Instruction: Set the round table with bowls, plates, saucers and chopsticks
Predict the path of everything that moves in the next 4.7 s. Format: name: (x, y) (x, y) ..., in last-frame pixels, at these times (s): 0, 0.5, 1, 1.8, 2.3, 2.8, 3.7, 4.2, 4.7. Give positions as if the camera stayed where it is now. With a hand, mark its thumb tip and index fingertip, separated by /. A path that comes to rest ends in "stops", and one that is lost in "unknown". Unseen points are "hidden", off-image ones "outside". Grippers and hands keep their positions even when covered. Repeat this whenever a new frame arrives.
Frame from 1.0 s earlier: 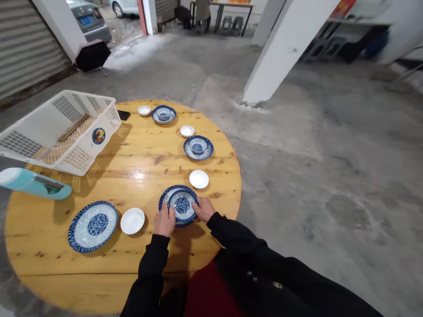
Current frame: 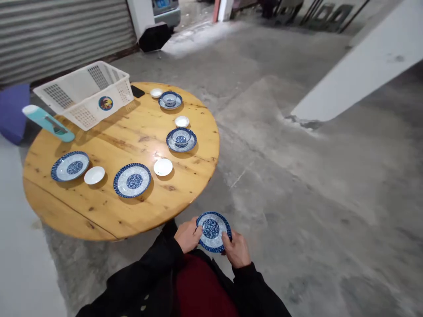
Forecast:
blue-and-white patterned bowl: (213, 231) (222, 181) (205, 145) (179, 140) (179, 141) (190, 139) (242, 104) (208, 90) (177, 89)
left hand: (201, 224)/(203, 223) (210, 176)/(210, 180) (194, 145)/(192, 148) (174, 139)/(167, 141) (175, 139)/(169, 143) (183, 136)/(179, 138) (238, 98)/(231, 104) (204, 87)/(203, 93) (176, 90)/(174, 96)
right hand: (222, 228)/(220, 237) (228, 177)/(230, 184) (211, 139)/(214, 145) (186, 132)/(181, 129) (184, 134)/(183, 134) (196, 133)/(193, 136) (246, 96)/(242, 103) (211, 83)/(210, 87) (179, 81)/(180, 85)

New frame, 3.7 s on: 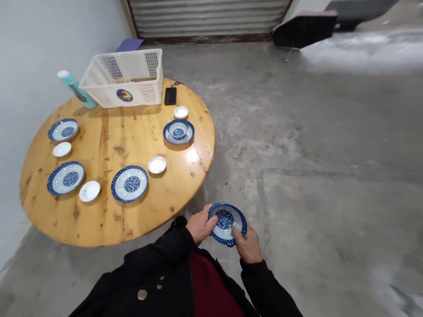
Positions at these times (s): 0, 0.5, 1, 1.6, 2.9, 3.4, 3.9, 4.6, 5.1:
blue-and-white patterned bowl: (227, 223) (215, 162) (188, 130) (176, 133) (180, 134) (193, 136) (221, 130) (234, 84) (219, 68)
left hand: (216, 217)/(214, 208) (203, 157)/(203, 159) (177, 131)/(175, 134) (168, 132)/(164, 135) unknown
right hand: (234, 225)/(231, 222) (220, 158)/(219, 161) (192, 123)/(193, 127) (180, 122)/(180, 122) (185, 124)/(173, 124) (202, 129)/(189, 132) (229, 119)/(215, 118) (243, 72)/(231, 75) (222, 57)/(214, 66)

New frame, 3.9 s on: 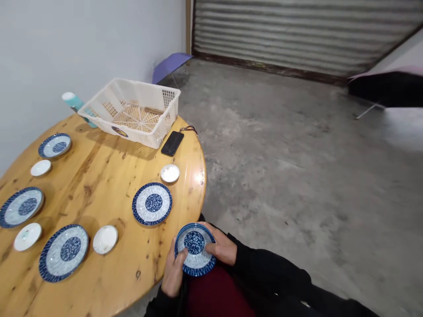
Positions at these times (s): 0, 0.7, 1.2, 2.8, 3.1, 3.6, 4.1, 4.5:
blue-and-white patterned bowl: (195, 248) (251, 174) (237, 144) (113, 124) (113, 126) (120, 125) stops
left hand: (186, 245)/(185, 233) (249, 169)/(241, 167) (233, 134)/(229, 140) (111, 122)/(110, 127) (112, 123)/(110, 129) (116, 107)/(119, 117) (135, 132)/(134, 133) (277, 247)/(269, 246)
right hand: (207, 249)/(194, 229) (266, 169)/(249, 161) (245, 136)/(230, 140) (119, 121)/(116, 121) (119, 123)/(116, 123) (119, 117)/(122, 116) (156, 87)/(152, 92) (231, 170)/(226, 177)

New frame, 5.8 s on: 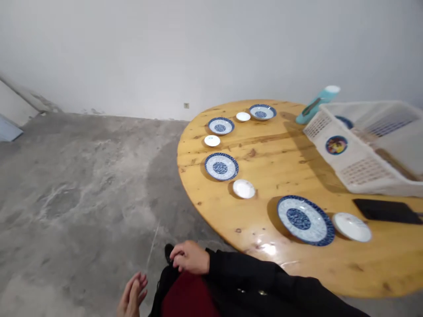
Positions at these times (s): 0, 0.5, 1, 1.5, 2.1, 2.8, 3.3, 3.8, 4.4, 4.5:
blue-and-white patterned plate: (262, 112) (262, 112) (262, 112) (262, 112) (262, 112) (262, 112) (254, 112) (244, 111) (225, 126) (225, 126)
right hand: (177, 261)/(168, 262) (145, 202)/(141, 201) (140, 144)/(138, 143) (154, 128)/(154, 127) (181, 115)/(181, 116) (202, 107)/(200, 115) (205, 106)/(203, 114) (219, 108)/(216, 115) (217, 122)/(211, 123) (217, 123)/(211, 124)

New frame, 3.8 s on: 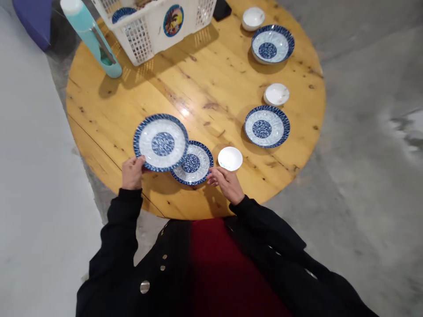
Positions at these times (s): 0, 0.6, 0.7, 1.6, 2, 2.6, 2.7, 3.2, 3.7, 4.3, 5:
blue-and-white patterned plate: (161, 143) (191, 161) (190, 162) (186, 158) (188, 180) (323, 224) (337, 227) (343, 190) (302, 134) (261, 127) (257, 130)
left hand: (143, 156)/(143, 162) (173, 166)/(170, 176) (173, 165)/(168, 176) (174, 153)/(171, 157) (176, 174)/(176, 173) (329, 227)/(314, 217) (342, 228)/(326, 221) (339, 187)/(331, 193) (297, 141)/(297, 148) (264, 135)/(255, 140) (260, 133)/(248, 141)
right hand: (213, 169)/(208, 173) (208, 169)/(212, 178) (207, 169)/(212, 178) (204, 165)/(205, 165) (212, 183)/(210, 180) (385, 243)/(371, 238) (404, 248)/(388, 246) (397, 193)/(384, 195) (346, 118)/(347, 123) (289, 108)/(284, 108) (285, 107)/(272, 101)

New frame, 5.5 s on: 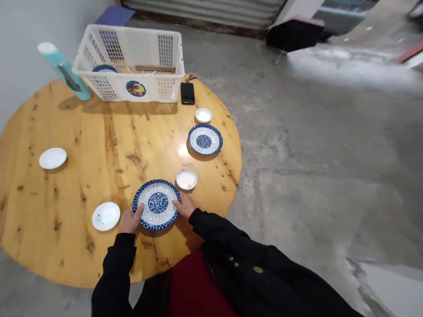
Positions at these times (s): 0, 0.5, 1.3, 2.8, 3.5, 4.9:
blue-and-white patterned plate: (157, 204) (172, 224) (293, 197) (212, 136) (208, 142) (216, 142)
left hand: (143, 203)/(143, 206) (156, 220)/(157, 214) (277, 193)/(270, 197) (205, 147)/(203, 151) (202, 151)/(199, 157) unknown
right hand: (174, 200)/(176, 200) (194, 219)/(191, 214) (310, 191)/(295, 188) (216, 126)/(214, 128) (212, 129)/(206, 128) (220, 130)/(218, 131)

